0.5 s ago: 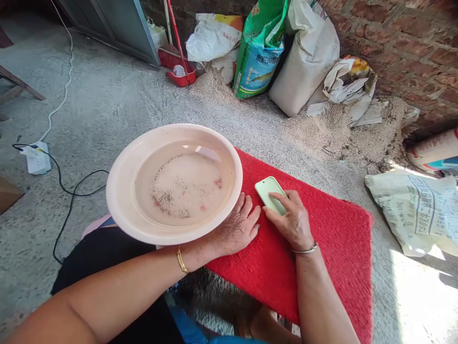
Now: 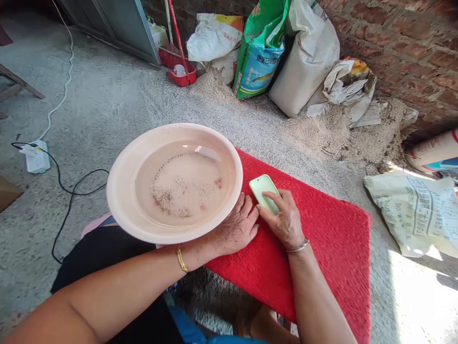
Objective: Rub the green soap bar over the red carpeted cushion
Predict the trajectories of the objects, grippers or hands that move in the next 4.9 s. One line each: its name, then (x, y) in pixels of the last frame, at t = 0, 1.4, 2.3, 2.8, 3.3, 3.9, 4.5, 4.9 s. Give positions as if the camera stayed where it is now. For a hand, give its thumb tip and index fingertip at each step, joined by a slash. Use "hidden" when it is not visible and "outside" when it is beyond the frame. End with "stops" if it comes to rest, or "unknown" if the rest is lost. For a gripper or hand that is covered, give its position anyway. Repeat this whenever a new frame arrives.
light green soap bar: (266, 194) (291, 191) (277, 195) (274, 194) (279, 193) stops
right hand: (262, 204)/(266, 192) (276, 198)/(283, 189) (271, 205)/(274, 194) stops

